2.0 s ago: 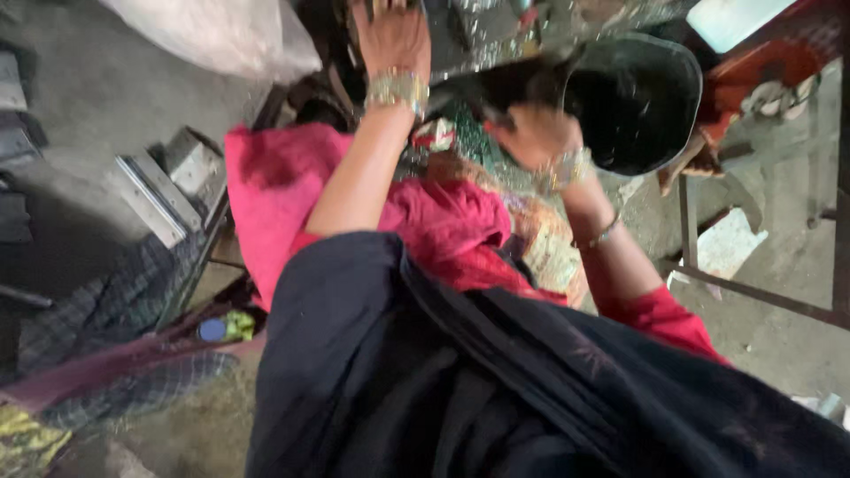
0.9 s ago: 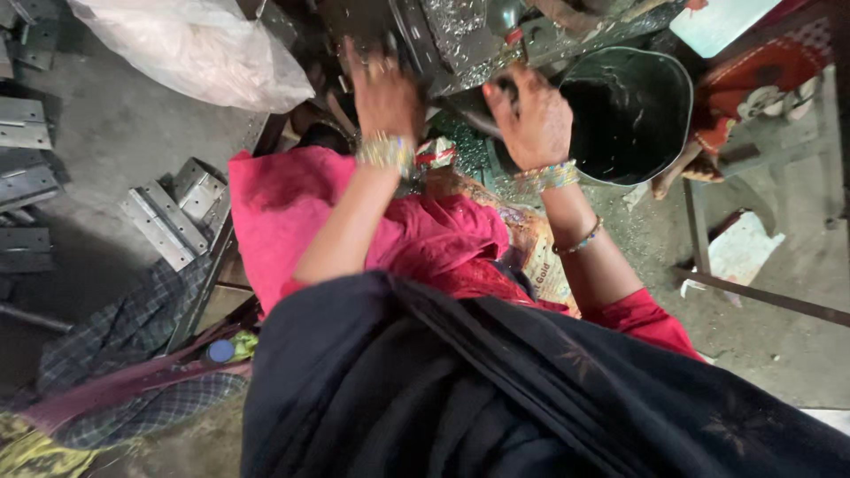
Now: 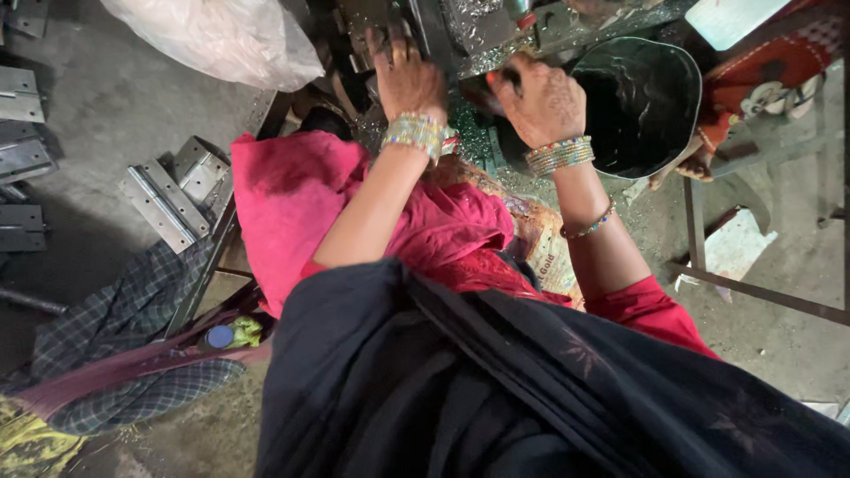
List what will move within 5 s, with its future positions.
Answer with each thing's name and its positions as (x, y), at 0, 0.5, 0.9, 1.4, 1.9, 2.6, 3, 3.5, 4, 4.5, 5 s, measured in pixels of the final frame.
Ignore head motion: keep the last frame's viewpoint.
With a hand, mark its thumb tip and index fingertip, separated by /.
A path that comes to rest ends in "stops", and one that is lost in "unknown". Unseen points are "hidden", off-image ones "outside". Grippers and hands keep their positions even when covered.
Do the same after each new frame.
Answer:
bent metal machine lever: (471, 93) (472, 126) (472, 121) (471, 121) (472, 124) (467, 83) (465, 81) (465, 86) (469, 113) (475, 120) (475, 125)
steel butt hinge: (166, 206) (166, 206) (166, 206) (166, 206) (166, 206) (174, 169) (175, 172) (403, 42) (416, 38) stops
left hand: (434, 87)/(424, 77) (426, 62)/(417, 48) (426, 51)/(413, 37) (416, 26)/(406, 15) unknown
right hand: (496, 75)/(511, 68) (492, 165)/(500, 157) (487, 152)/(506, 151) (486, 151)/(507, 153) (485, 153)/(495, 151) (519, 68)/(537, 58) (512, 68)/(534, 55) (490, 78)/(515, 68) (487, 126)/(512, 121) (499, 119)/(520, 142) (499, 130)/(517, 148)

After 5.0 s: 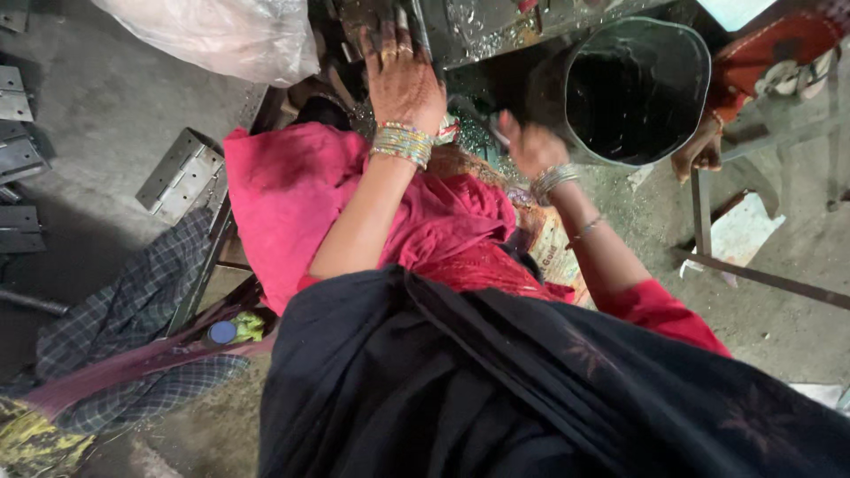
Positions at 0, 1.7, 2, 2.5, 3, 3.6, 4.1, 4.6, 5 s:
bent metal machine lever: (475, 113) (471, 94) (492, 93) (480, 87) (470, 113) (469, 111) (468, 111) (472, 107) (468, 74)
steel butt hinge: (417, 27) (418, 8) (433, 37) (428, 28) (414, 19) (412, 25) (401, 27) (388, 29) (378, 31)
left hand: (432, 75)/(413, 40) (405, 22)/outside (432, 82)/(429, 52) (425, 53)/(418, 37) (425, 42)/(412, 29) (422, 44)/(410, 29) (412, 8)/(404, 0) (413, 6)/outside (374, 43)/(360, 7)
right hand: (500, 118)/(519, 136) (515, 84)/(517, 92) (532, 36)/(520, 50) (525, 37)/(521, 61) (499, 119)/(518, 122) (494, 131)/(504, 133) (496, 127)/(508, 117) (492, 123)/(513, 141) (521, 27)/(533, 20)

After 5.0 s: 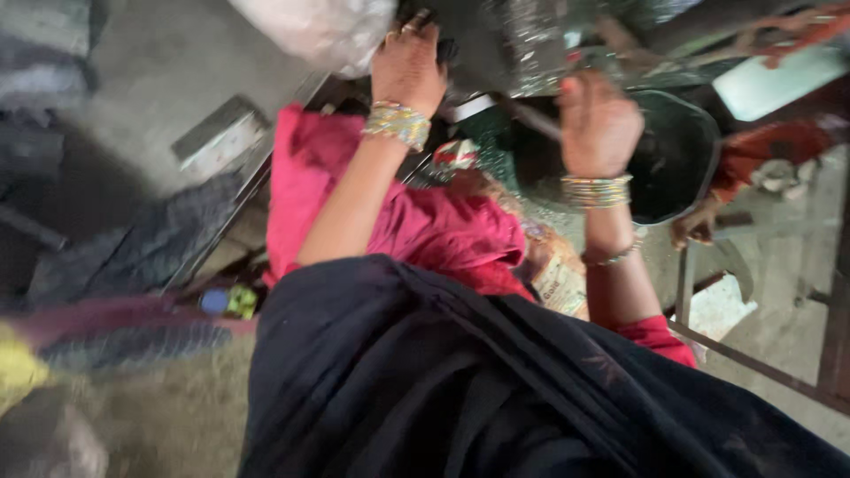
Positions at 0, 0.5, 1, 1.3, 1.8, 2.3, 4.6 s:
bent metal machine lever: (511, 106) (508, 102) (506, 100) (507, 103) (505, 103) (502, 110) (508, 127)
steel butt hinge: (436, 50) (206, 119) hidden hidden hidden hidden hidden
steel butt hinge: (219, 137) (219, 137) (225, 88) (196, 144) (395, 65) (483, 52) hidden
left hand: (427, 61)/(422, 27) (231, 147)/(184, 116) (258, 90)/(212, 37) (180, 108)/(111, 90) (381, 88)/(379, 81) (467, 83)/(464, 55) (462, 22)/(459, 11)
right hand: (570, 75)/(580, 72) (591, 81)/(592, 85) (573, 78)/(584, 84) (570, 83)/(587, 84) (548, 82)/(571, 93) (533, 104)/(558, 133) (542, 127)/(556, 137)

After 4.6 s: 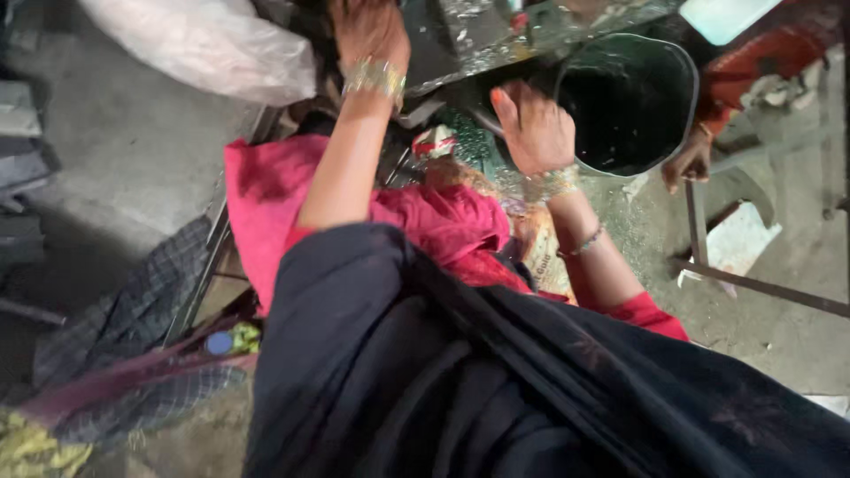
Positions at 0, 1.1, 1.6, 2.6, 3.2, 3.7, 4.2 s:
bent metal machine lever: (465, 109) (476, 94) (468, 93) (463, 121) stops
steel butt hinge: hidden (432, 43) (403, 42) (403, 30) (401, 25) outside outside
left hand: (396, 11)/(391, 0) (416, 64)/(423, 25) (416, 91)/(405, 68) (419, 81)/(409, 63) (416, 50)/(405, 27) (399, 16)/(390, 15) (406, 36)/(400, 15)
right hand: (498, 101)/(517, 107) (516, 45)/(511, 66) (499, 48)/(513, 66) (491, 148)/(498, 149) (491, 133)/(510, 138) (491, 126)/(506, 128) (485, 137)/(501, 141)

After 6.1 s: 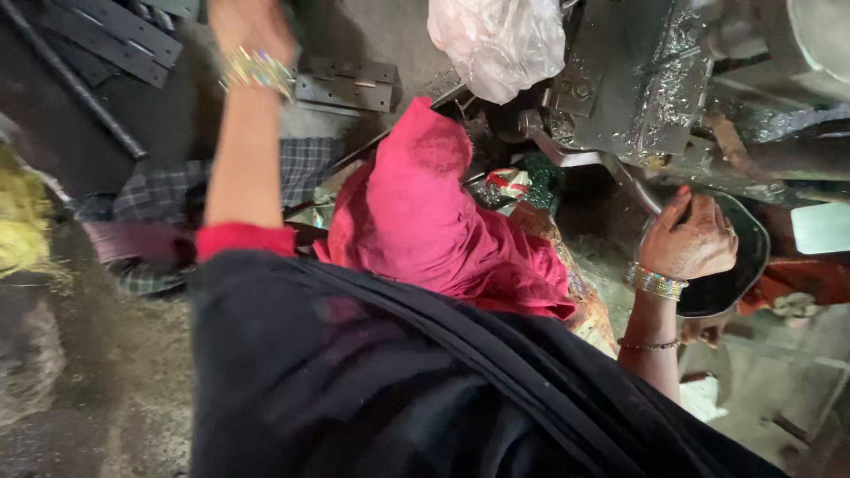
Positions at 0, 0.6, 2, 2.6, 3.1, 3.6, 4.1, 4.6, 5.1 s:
bent metal machine lever: (611, 165) (605, 162) (569, 187) (573, 181) (576, 175) (591, 182) (634, 193) (613, 180) (570, 187)
steel butt hinge: (345, 85) (445, 101) (580, 79) (580, 69) (598, 75) (616, 82) (638, 89) (578, 93) (579, 88)
right hand: (687, 194)/(683, 205) (656, 182)/(662, 191) (581, 217)/(585, 238) (601, 208)/(607, 218) (603, 203)/(605, 230) (628, 202)/(622, 211) (712, 184)/(672, 178) (668, 167)/(651, 182) (587, 208)/(592, 226)

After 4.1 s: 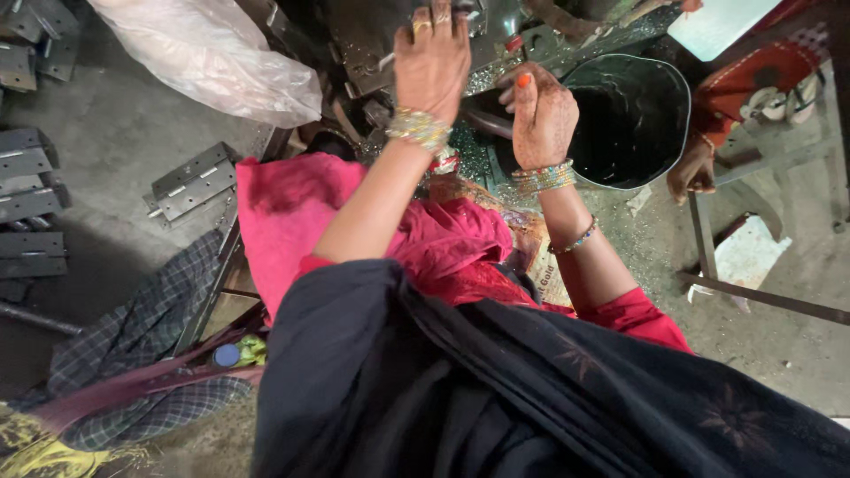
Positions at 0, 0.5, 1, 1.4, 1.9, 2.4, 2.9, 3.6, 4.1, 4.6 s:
bent metal machine lever: (478, 119) (468, 117) (468, 139) (467, 145) (465, 140) (458, 136) (451, 106) (455, 107) (456, 112) (468, 143)
steel butt hinge: (458, 24) (415, 59) (412, 55) (410, 57) (405, 36) hidden hidden hidden hidden hidden
steel butt hinge: (194, 181) (194, 181) (194, 181) (194, 181) (194, 181) (194, 181) (214, 168) (265, 134) (417, 68) (412, 69)
left hand: (446, 40)/(442, 26) (427, 112)/(419, 99) (420, 89)/(411, 76) (422, 85)/(411, 70) (404, 47)/(398, 42) (394, 50)/(386, 22) (223, 199)/(190, 158) (230, 150)/(232, 125) (429, 116)/(417, 84) (415, 98)/(406, 89)
right hand: (522, 72)/(507, 85) (496, 78)/(505, 96) (490, 148)/(512, 159) (496, 152)/(505, 150) (487, 146)/(501, 152) (494, 156)/(504, 172) (512, 74)/(517, 79) (495, 77)/(519, 73) (467, 101)/(499, 100) (493, 158)/(505, 159)

